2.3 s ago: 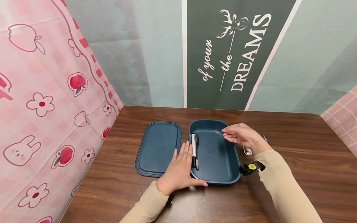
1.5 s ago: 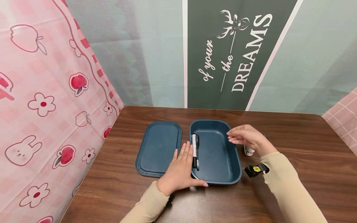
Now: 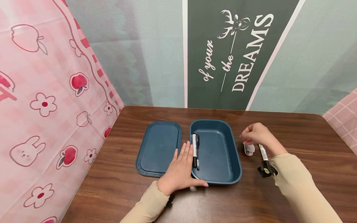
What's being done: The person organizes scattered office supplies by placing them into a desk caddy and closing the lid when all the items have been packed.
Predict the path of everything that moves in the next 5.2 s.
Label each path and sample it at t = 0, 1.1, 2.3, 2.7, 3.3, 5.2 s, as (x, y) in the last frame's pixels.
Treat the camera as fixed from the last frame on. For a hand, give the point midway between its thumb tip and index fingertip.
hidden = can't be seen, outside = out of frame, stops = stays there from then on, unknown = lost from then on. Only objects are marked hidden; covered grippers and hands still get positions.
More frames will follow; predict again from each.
right hand: (246, 138) (261, 144) (275, 143) (277, 145) (279, 148) (277, 151)

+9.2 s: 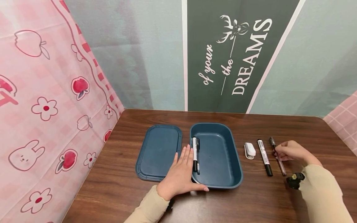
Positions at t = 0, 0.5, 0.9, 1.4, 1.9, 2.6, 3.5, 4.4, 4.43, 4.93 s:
clear pen with black cap: (278, 156) (278, 156) (279, 156) (279, 155) (279, 155) (279, 155) (279, 154) (276, 150) (276, 150) (273, 147)
right hand: (282, 154) (282, 154) (283, 154) (283, 153) (283, 152) (283, 153) (282, 152) (280, 147) (280, 147) (277, 144)

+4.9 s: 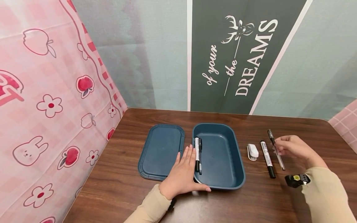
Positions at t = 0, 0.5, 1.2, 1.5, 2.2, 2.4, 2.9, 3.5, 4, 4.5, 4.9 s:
clear pen with black cap: (276, 149) (273, 148) (270, 148) (269, 148) (264, 147) (263, 147) (259, 146) (256, 146) (254, 146) (250, 147) (246, 146)
right hand: (280, 146) (278, 145) (275, 145) (274, 144) (268, 143) (267, 143) (263, 142) (259, 142) (257, 143) (253, 143) (250, 142)

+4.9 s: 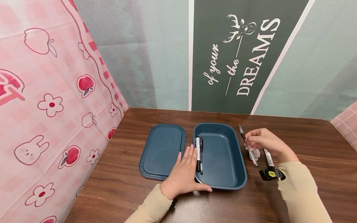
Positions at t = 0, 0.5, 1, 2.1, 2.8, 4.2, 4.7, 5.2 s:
clear pen with black cap: (248, 146) (244, 145) (242, 144) (230, 143) (213, 149) (205, 156) stops
right hand: (251, 142) (247, 141) (244, 140) (232, 138) (216, 146) (209, 155) stops

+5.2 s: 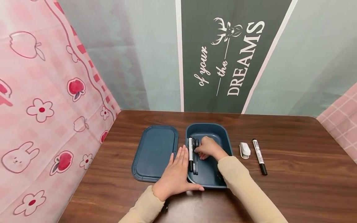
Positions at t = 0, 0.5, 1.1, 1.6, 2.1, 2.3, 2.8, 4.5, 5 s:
right hand: (201, 154) (206, 152) (247, 133) (260, 138) (266, 144) (267, 145) (268, 151) (262, 150) (261, 150)

